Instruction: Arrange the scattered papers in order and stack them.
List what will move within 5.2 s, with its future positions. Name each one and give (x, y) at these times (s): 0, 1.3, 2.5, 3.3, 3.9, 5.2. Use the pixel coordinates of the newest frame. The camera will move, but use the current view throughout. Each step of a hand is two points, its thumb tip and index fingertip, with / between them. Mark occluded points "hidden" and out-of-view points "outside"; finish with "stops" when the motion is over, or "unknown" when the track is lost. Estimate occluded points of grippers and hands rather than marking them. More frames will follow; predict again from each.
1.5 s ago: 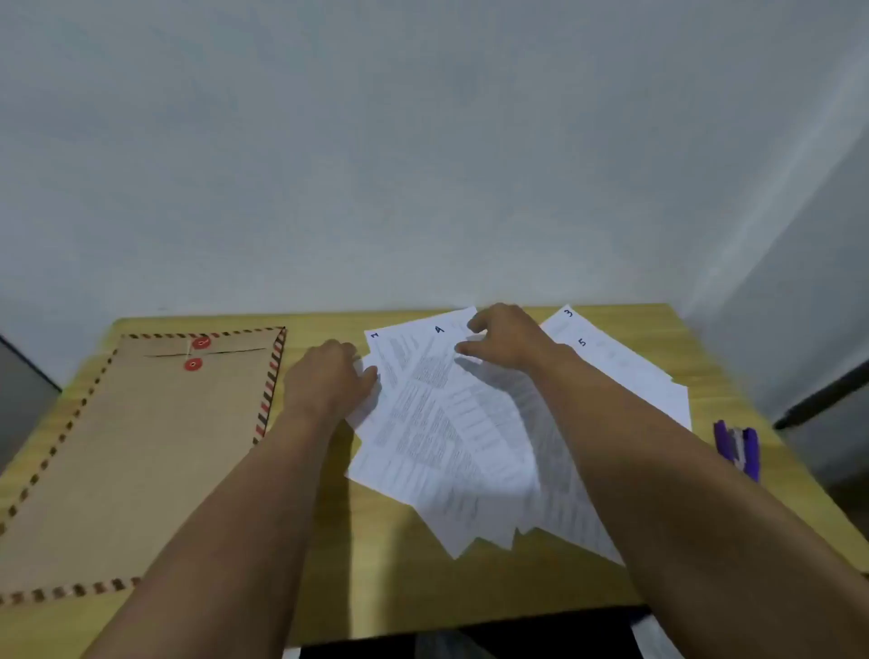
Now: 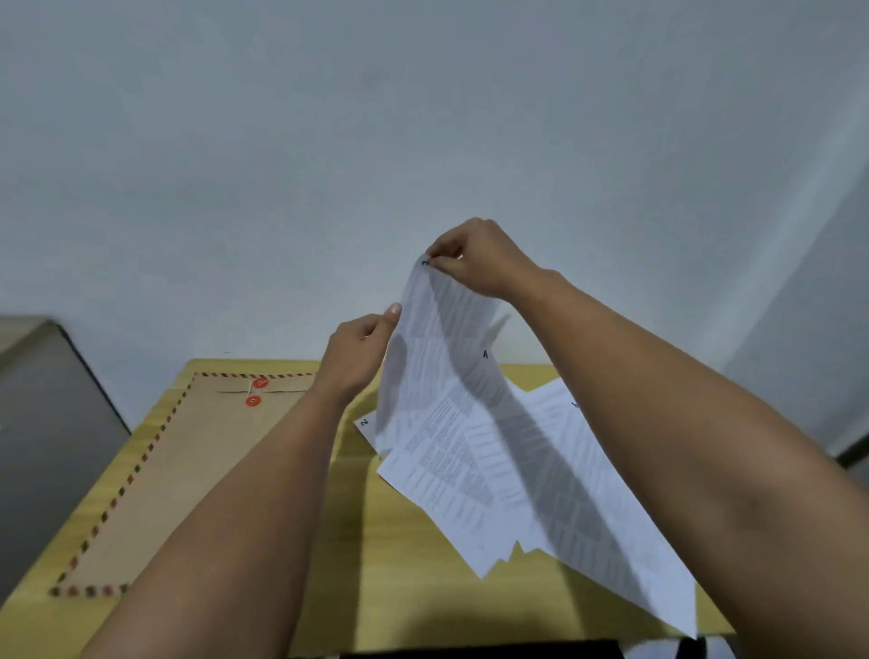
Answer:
printed sheet numbered 1: (434, 353) (288, 508) (264, 502) (314, 461) (435, 495) (437, 531)
printed sheet numbered 2: (434, 455) (434, 455) (417, 442) (462, 342) (503, 584) hidden
left hand: (398, 302)/(386, 350) (275, 403)/(292, 387) (261, 402)/(277, 384) (294, 301)/(318, 269) (420, 339)/(444, 307) (431, 424)/(443, 408)
right hand: (437, 262)/(431, 260) (386, 405)/(375, 385) (379, 377)/(376, 384) (490, 198)/(481, 194) (503, 307)/(485, 311) (548, 413)/(540, 400)

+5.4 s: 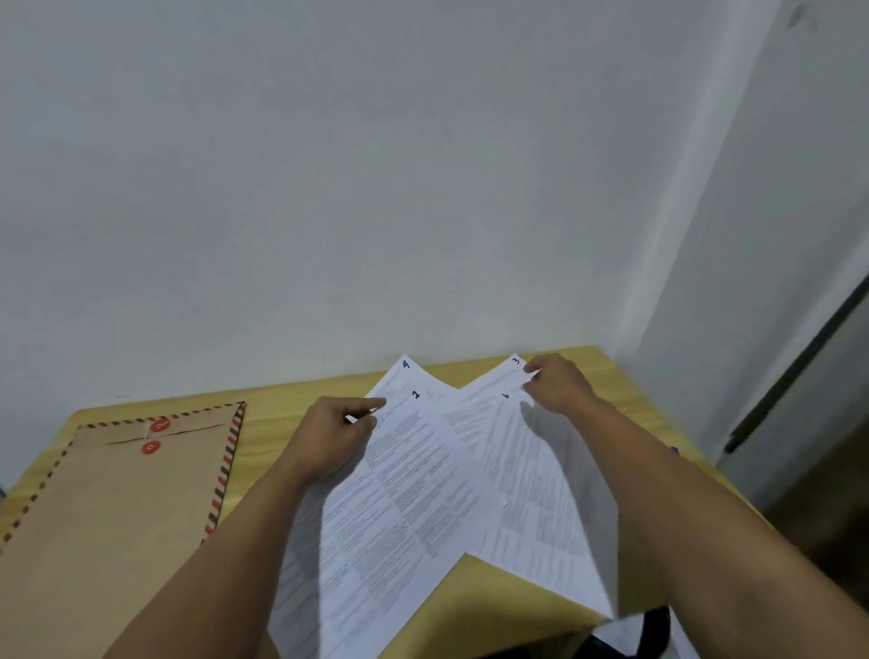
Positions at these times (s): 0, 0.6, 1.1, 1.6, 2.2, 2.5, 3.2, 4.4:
printed sheet numbered 1: (380, 523) (413, 481) (409, 484) (388, 469) (352, 451) (343, 455) (372, 479) (354, 524)
printed sheet numbered 3: (496, 421) (496, 421) (490, 395) (482, 331) (400, 381) (325, 498) hidden hidden
left hand: (371, 419)/(385, 401) (404, 398)/(413, 385) (400, 396)/(411, 382) (384, 368)/(398, 347) (316, 336)/(331, 306) (303, 339)/(316, 307) (318, 358)/(335, 329) (330, 442)/(338, 419)
right hand: (528, 389)/(526, 374) (507, 375)/(525, 371) (524, 349)/(524, 354) (523, 234)/(517, 244) (432, 258)/(427, 255) (398, 287)/(388, 291) (400, 305)/(391, 294) (438, 400)/(443, 378)

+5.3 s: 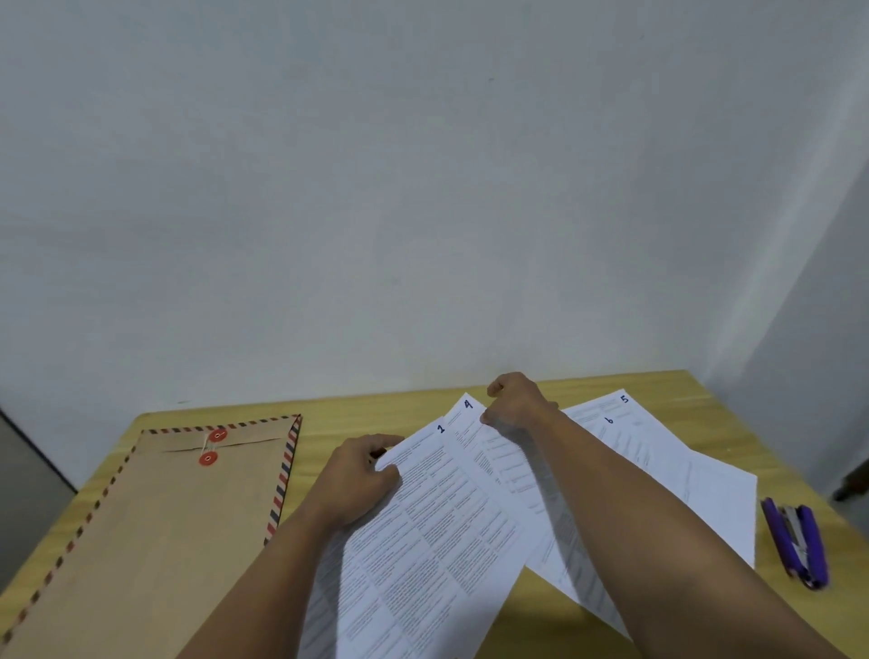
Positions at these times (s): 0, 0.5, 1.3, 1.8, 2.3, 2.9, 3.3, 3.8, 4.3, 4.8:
printed sheet numbered 1: (414, 557) (415, 566) (387, 509) (403, 505) (431, 508) (465, 530) (479, 527) (477, 531) (477, 530) (476, 523)
printed sheet numbered 4: (496, 489) (485, 503) (423, 416) (415, 478) hidden hidden hidden hidden hidden hidden
printed sheet numbered 5: (604, 469) (604, 469) (604, 469) (604, 469) (604, 469) (604, 469) (604, 469) (604, 469) (604, 469) (583, 446)
left hand: (390, 471)/(414, 447) (393, 481)/(414, 456) (340, 388)/(355, 365) (349, 374)/(356, 357) (393, 390)/(380, 323) (443, 441)/(468, 414) (453, 442)/(490, 424) (452, 443)/(489, 423) (453, 444)/(487, 422) (457, 437)/(484, 412)
right hand: (480, 421)/(490, 396) (470, 426)/(483, 409) (447, 291)/(442, 287) (461, 303)/(451, 297) (491, 344)/(472, 315) (645, 421)/(647, 412) (623, 408)/(639, 411) (609, 414)/(630, 413) (601, 414)/(628, 411) (628, 393)/(620, 380)

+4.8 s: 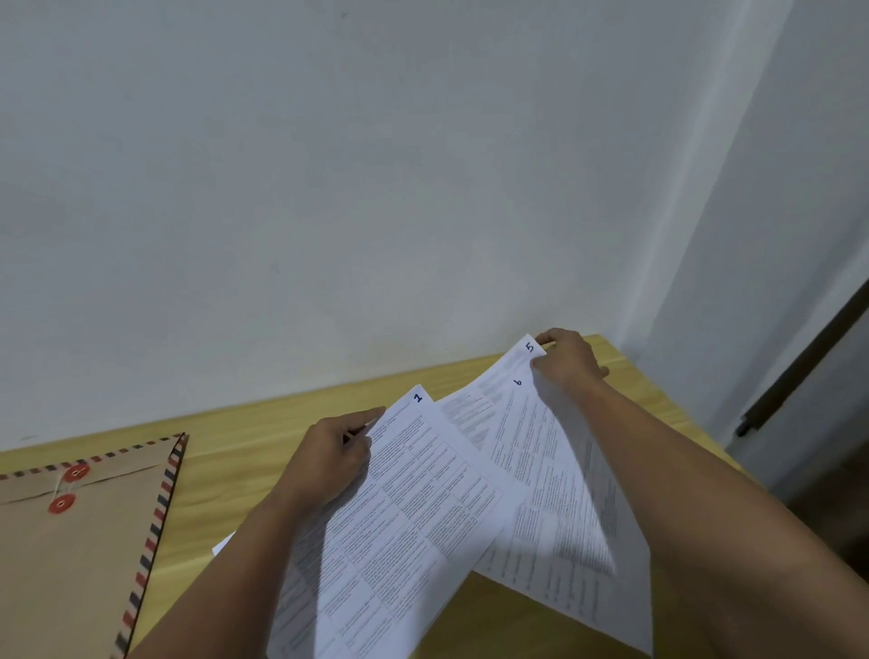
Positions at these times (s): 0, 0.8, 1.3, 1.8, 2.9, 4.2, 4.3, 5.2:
printed sheet numbered 1: (387, 530) (287, 515) (238, 573) (344, 579) (357, 556) (296, 586) (313, 559) (415, 405)
printed sheet numbered 5: (489, 435) (366, 355) (270, 503) hidden hidden hidden hidden hidden
printed sheet numbered 6: (559, 503) (559, 503) (559, 503) (559, 503) (543, 530) hidden hidden hidden
left hand: (362, 438)/(390, 407) (250, 381)/(278, 318) (168, 363)/(201, 280) (287, 430)/(314, 373) (326, 450)/(356, 430) (197, 412)/(204, 336) (216, 412)/(212, 327) (289, 428)/(337, 398)
right hand: (543, 366)/(535, 354) (419, 225)/(406, 223) (338, 238)/(311, 254) (416, 363)/(401, 348) (543, 436)/(545, 410) (387, 350)/(371, 328) (398, 341)/(378, 321) (505, 382)/(490, 391)

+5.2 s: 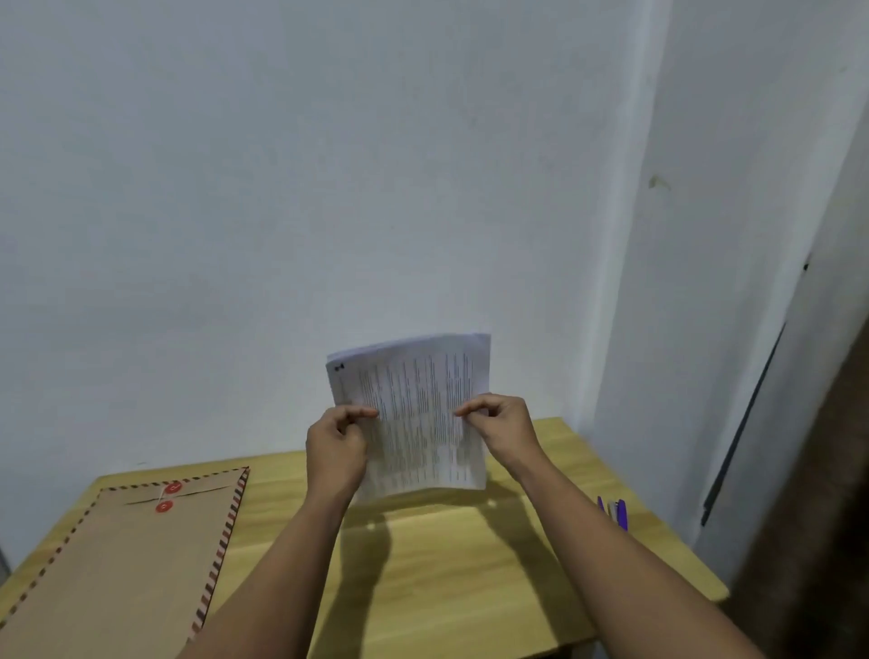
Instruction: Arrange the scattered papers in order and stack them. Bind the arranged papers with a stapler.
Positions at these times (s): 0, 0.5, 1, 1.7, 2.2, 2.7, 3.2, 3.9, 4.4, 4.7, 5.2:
printed sheet numbered 1: (414, 419) (412, 450) (384, 477) (401, 552) (394, 584) stops
purple stapler: (615, 516) (615, 516) (615, 516) (615, 516) (615, 516) (571, 508) (500, 486) (480, 497) (480, 500) stops
left hand: (346, 431)/(373, 415) (355, 451)/(376, 442) (343, 426)/(355, 438) (399, 496)/(421, 463) (418, 527)/(421, 505) stops
right hand: (466, 417)/(454, 414) (469, 451)/(449, 446) (474, 431)/(457, 421) (464, 494)/(459, 463) (522, 481)/(527, 469) (553, 512)/(570, 513) (474, 473)/(503, 499) (458, 504)/(461, 500) (460, 507)/(469, 508) (457, 505)/(470, 510) (450, 508)/(479, 507)

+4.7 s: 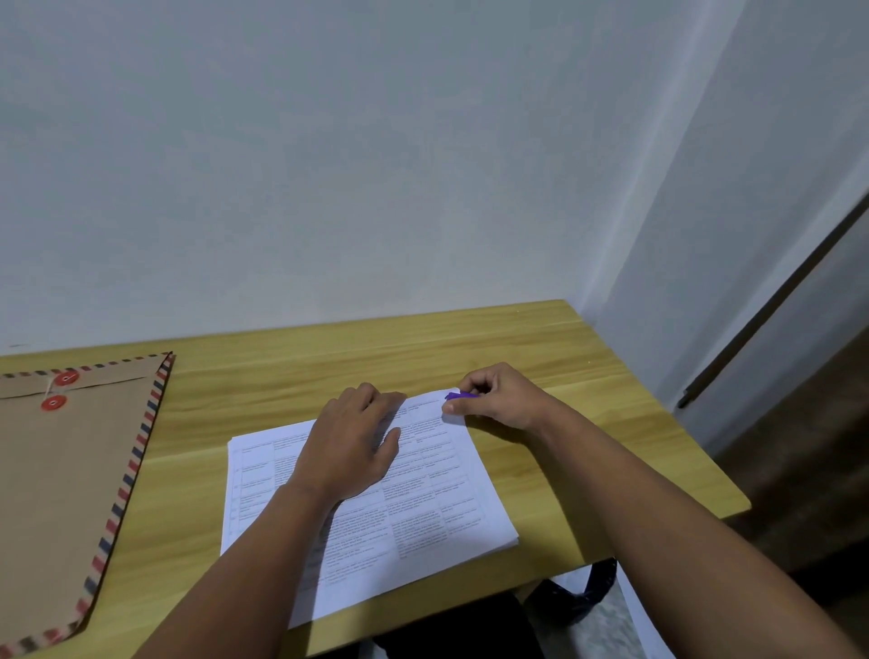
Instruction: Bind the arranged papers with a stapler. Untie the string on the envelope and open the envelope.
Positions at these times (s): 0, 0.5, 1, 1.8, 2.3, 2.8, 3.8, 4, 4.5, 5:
purple stapler: (468, 398) (465, 399) (463, 397) (460, 394) (487, 386) (577, 401) stops
brown string-tie envelope with striped border: (43, 492) (43, 492) (43, 492) (43, 492) (43, 492) (43, 492) (43, 492) (36, 507) (127, 540) (159, 549)
left hand: (396, 435)/(401, 401) (396, 434)/(401, 403) (397, 436)/(402, 402) (396, 435)/(403, 403) (394, 433)/(400, 403) (430, 414)/(433, 404) (19, 454)/(13, 424) outside (78, 521)/(66, 478) (61, 469)/(61, 435)
right hand: (444, 407)/(460, 412) (436, 410)/(470, 408) (436, 395)/(475, 409) (441, 386)/(471, 407) (453, 376)/(494, 399) (504, 382)/(510, 366) (138, 427)/(162, 383) (65, 479)/(111, 415) (158, 526)/(203, 481) (141, 440)/(146, 442)

